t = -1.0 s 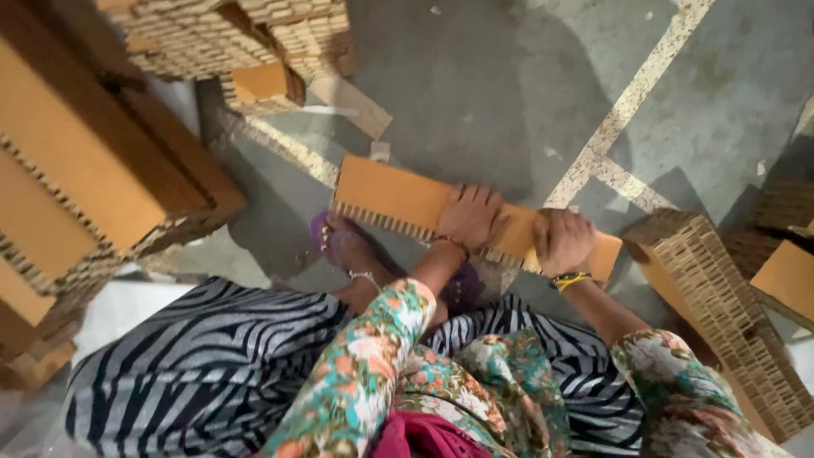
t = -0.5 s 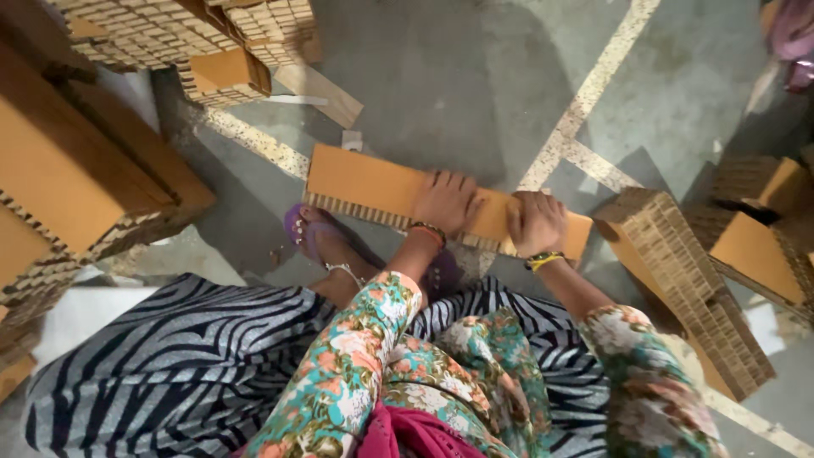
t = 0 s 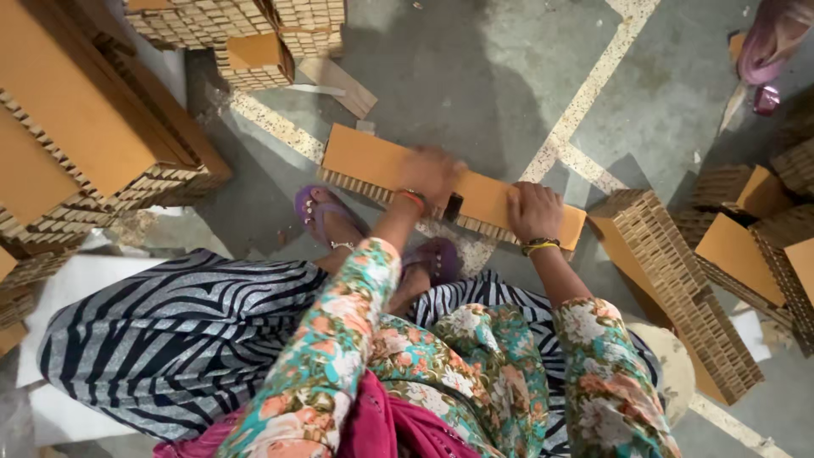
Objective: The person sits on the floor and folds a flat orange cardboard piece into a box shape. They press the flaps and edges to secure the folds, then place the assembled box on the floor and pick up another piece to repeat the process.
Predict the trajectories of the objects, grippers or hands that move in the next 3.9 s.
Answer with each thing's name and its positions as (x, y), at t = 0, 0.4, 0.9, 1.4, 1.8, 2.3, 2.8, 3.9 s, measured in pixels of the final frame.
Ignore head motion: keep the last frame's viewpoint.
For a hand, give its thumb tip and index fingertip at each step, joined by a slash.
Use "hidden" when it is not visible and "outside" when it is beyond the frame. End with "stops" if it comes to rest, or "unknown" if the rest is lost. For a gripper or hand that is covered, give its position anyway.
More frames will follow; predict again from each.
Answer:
long orange honeycomb cardboard strip: (450, 193) (442, 189) (440, 184) (446, 176) stops
left hand: (458, 171)/(451, 169) (338, 118)/(332, 128) (340, 112)/(334, 119) (349, 106)/(342, 113) (352, 105)/(345, 109) (351, 109)/(341, 115) (331, 107)/(335, 114) (453, 162)/(444, 149)
right hand: (512, 196)/(516, 189) (513, 193)/(516, 185) (510, 191)/(513, 184) (526, 191)/(531, 179) (555, 201)/(555, 186) (560, 199)/(558, 184) (587, 199)/(584, 205) (470, 174)/(480, 167)

